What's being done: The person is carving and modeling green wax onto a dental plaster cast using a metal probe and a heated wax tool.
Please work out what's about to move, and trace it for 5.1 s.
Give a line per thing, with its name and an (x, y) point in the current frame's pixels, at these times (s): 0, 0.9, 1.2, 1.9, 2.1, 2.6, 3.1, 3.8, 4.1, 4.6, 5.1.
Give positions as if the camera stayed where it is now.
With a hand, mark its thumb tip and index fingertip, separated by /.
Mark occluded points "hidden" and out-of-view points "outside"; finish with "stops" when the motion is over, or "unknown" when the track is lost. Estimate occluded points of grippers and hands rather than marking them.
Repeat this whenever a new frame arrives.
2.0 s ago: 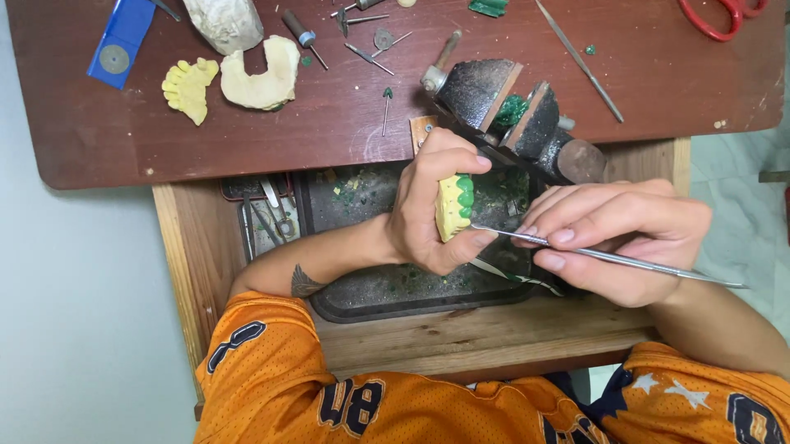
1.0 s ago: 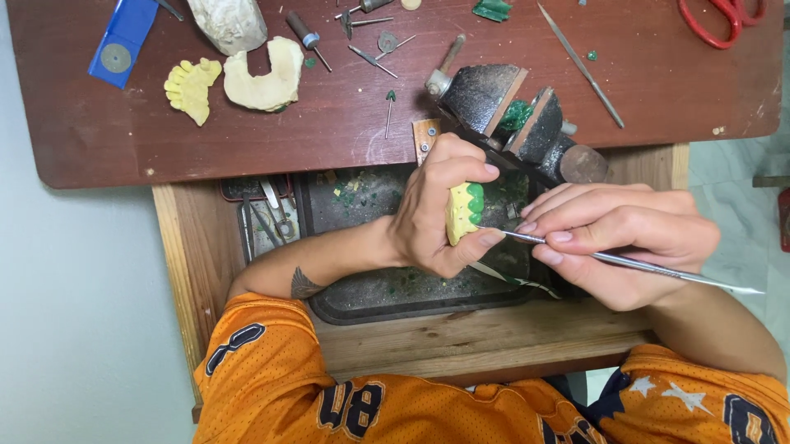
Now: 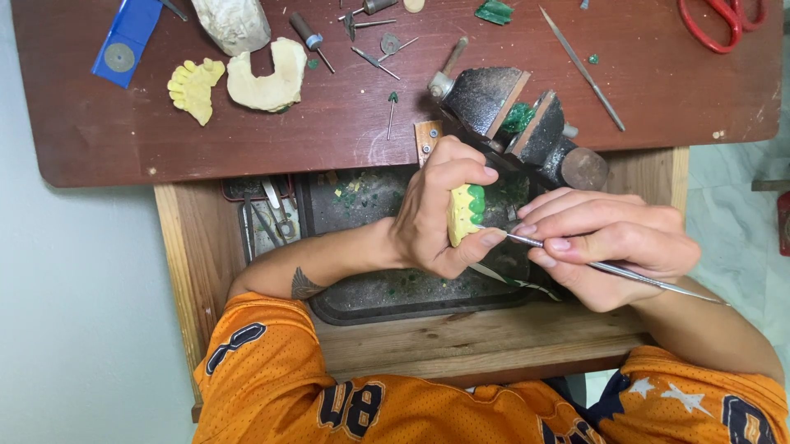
yellow dental cast with green wax: (465, 212) (467, 217) (468, 218) (474, 231) (467, 251) (462, 233) (453, 235) (453, 235) (453, 235) (447, 233) (450, 228)
double-ended metal wax carving tool: (607, 268) (597, 259) (591, 260) (628, 259) (629, 237) (615, 250) (600, 270) (589, 286) (605, 287) (612, 277) (607, 280)
left hand: (495, 226)/(488, 172) (501, 232)/(486, 177) (501, 232)/(486, 177) (511, 259)/(485, 194) (496, 258)/(478, 216) (486, 247)/(480, 207) (459, 272)/(466, 220) (463, 260)/(469, 217) (462, 258)/(476, 213) (483, 235)/(484, 219) (481, 212)/(481, 209)
right hand: (530, 255)/(560, 257) (539, 252)/(560, 255) (539, 252)/(559, 255) (573, 260)/(599, 245) (576, 247)/(594, 235) (556, 256)/(585, 241) (542, 271)/(579, 265) (519, 272)/(567, 282) (528, 264)/(615, 282) (522, 256)/(566, 270) (523, 251)/(582, 269)

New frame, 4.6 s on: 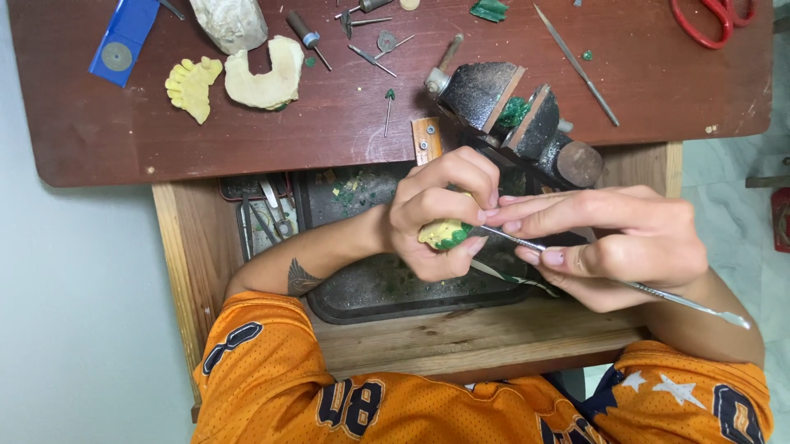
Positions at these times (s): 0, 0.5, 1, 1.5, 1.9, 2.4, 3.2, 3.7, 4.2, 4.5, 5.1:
yellow dental cast with green wax: (444, 232) (447, 227) (447, 227) (444, 226) (445, 227) (446, 227) (448, 224) (448, 221) (455, 224) (481, 211) (455, 180)
double-ended metal wax carving tool: (610, 275) (604, 278) (613, 265) (607, 251) (612, 269) (602, 284) (619, 271) (631, 272) (558, 262) (601, 250) (624, 242)
left hand: (480, 234)/(481, 217) (479, 210)/(479, 207) (478, 218)/(482, 216) (482, 213)/(479, 217) (476, 210)/(478, 212) (477, 209)/(477, 213) (474, 210)/(483, 214) (471, 212)/(469, 192) (489, 220)/(458, 200) (478, 244)/(445, 145) (467, 197)/(431, 150)
right hand: (520, 254)/(564, 268) (521, 249)/(579, 267) (522, 247)/(581, 261) (522, 244)/(583, 255) (531, 250)/(584, 264) (523, 251)/(589, 269) (520, 247)/(585, 264) (540, 263)/(579, 265) (462, 285)/(541, 271) (505, 251)/(585, 262) (560, 230)/(604, 205)

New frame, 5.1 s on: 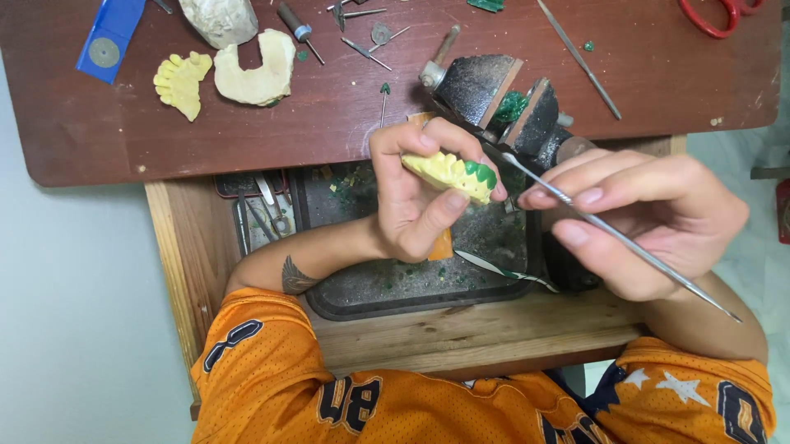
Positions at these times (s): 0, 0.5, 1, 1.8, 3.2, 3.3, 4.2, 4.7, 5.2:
yellow dental cast with green wax: (451, 176) (447, 183) (452, 199) (444, 202) (455, 195) stops
double-ended metal wax carving tool: (622, 238) (603, 243) (626, 267) (584, 271) (597, 287) (597, 287) (601, 281) (611, 272) (594, 272)
left hand: (464, 194)/(426, 146) (480, 204)/(429, 160) (478, 219)/(440, 173) (469, 216)/(424, 179) (487, 218)/(444, 169) (489, 218)/(446, 168) (490, 216)/(439, 172) (496, 217)/(442, 175) (484, 214)/(430, 180)
right hand: (558, 227)/(603, 201) (534, 234)/(557, 239) (524, 257)/(557, 260) (513, 258)/(535, 264) (523, 244)/(552, 261) (520, 246)/(549, 259) (521, 243)/(550, 260) (526, 241)/(554, 253) (514, 235)/(538, 251)

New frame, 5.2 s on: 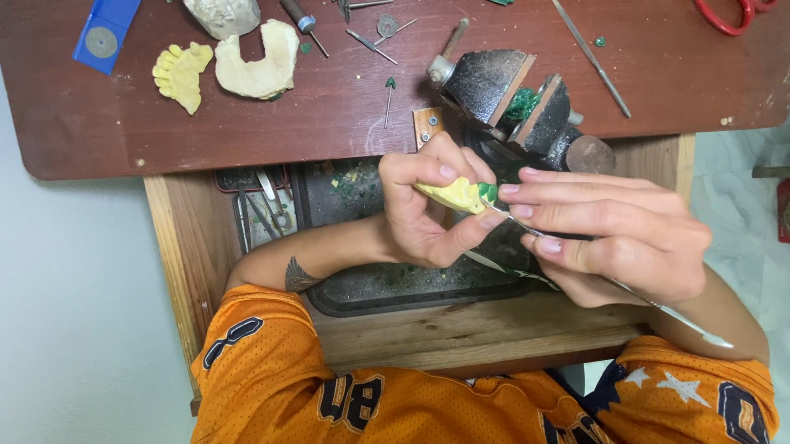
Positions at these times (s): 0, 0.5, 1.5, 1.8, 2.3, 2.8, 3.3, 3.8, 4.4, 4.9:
yellow dental cast with green wax: (458, 195) (458, 194) (464, 195) (459, 199) (511, 214) (523, 204) (509, 197) (496, 188) (510, 228) (484, 179)
double-ended metal wax carving tool: (605, 275) (592, 279) (580, 283) (579, 285) (628, 224) (620, 247) (670, 258) (641, 222) (633, 219) (659, 214)
left hand: (491, 212)/(437, 176) (495, 210)/(438, 178) (493, 206)/(443, 186) (490, 217)/(433, 184) (511, 252)/(511, 177) (518, 221)/(507, 229) (490, 229)/(483, 187) (505, 221)/(467, 233) (515, 226)/(520, 167) (476, 186)/(473, 137)
right hand: (522, 234)/(547, 251) (518, 239)/(547, 255) (508, 240)/(533, 254) (512, 250)/(529, 259) (527, 249)/(621, 245) (524, 239)/(598, 269) (542, 298)/(638, 281) (578, 209)/(612, 194) (540, 226)/(622, 218) (589, 217)/(619, 192)

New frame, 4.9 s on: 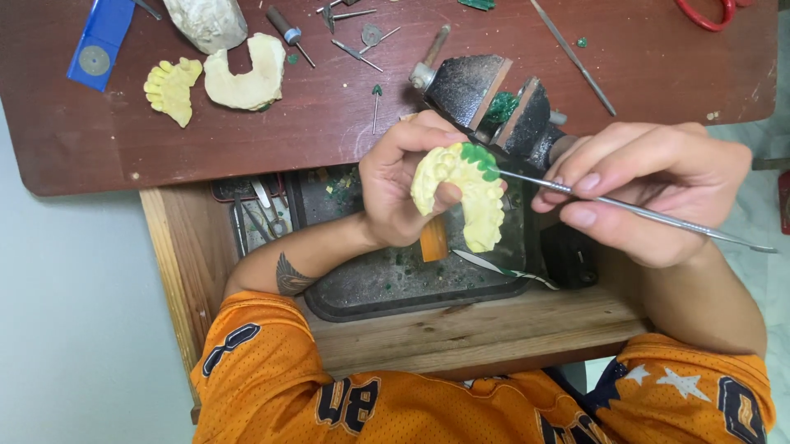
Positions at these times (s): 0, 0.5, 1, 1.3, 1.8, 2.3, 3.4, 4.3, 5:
yellow dental cast with green wax: (465, 183) (455, 181) (455, 182) (454, 190) (461, 197) (472, 206) (451, 226) (451, 227) (458, 220)
double-ended metal wax carving tool: (634, 210) (621, 222) (620, 238) (610, 251) (615, 254) (632, 238) (638, 245) (635, 242) (643, 232)
left hand: (459, 190)/(453, 143) (445, 181)/(466, 129) (443, 186)/(449, 134) (443, 192)/(456, 145) (455, 199)/(467, 155) (465, 207)/(480, 157) (455, 204)/(478, 168) (457, 208)/(482, 169) (462, 203)/(489, 170)
right hand: (570, 216)/(594, 190) (547, 222)/(574, 213) (542, 228)/(580, 229) (535, 237)/(575, 241) (542, 242)/(580, 245) (568, 231)/(607, 218) (559, 240)/(589, 248) (566, 245)/(589, 252) (568, 234)/(595, 241)

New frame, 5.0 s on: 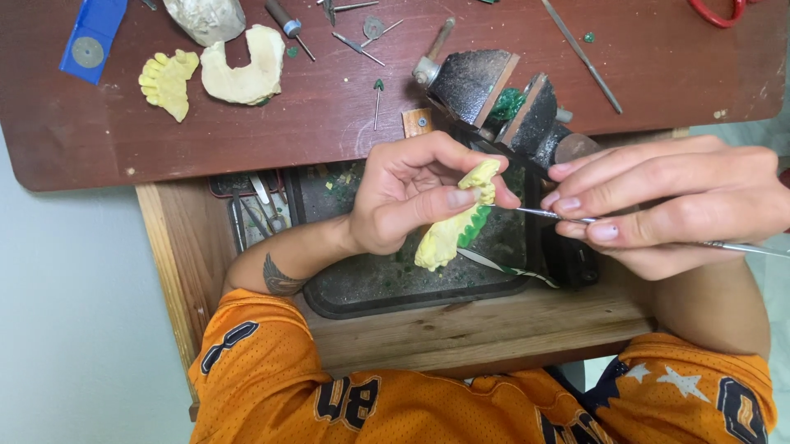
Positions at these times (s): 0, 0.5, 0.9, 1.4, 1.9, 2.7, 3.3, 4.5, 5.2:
yellow dental cast with green wax: (459, 218) (474, 212) (495, 236) (493, 245) (491, 245) (480, 205) (474, 204) (459, 217) (463, 246)
double-ended metal wax carving tool: (648, 232) (720, 177) (632, 203) (616, 211) (606, 215) (697, 209) (629, 261) (644, 233) (636, 245)
left hand: (464, 201)/(491, 168) (474, 196)/(489, 150) (495, 224)/(513, 201) (500, 236)/(518, 219) (499, 235)/(520, 220) (473, 194)/(470, 145) (461, 208)/(450, 151) (447, 206)/(449, 156) (461, 237)/(471, 189)
right hand: (571, 233)/(599, 241) (724, 215)/(689, 144) (527, 229)/(618, 209) (527, 236)/(606, 232) (526, 239)/(596, 237) (718, 210)/(683, 178) (550, 235)/(584, 229) (577, 226)/(614, 218) (561, 252)/(606, 247)

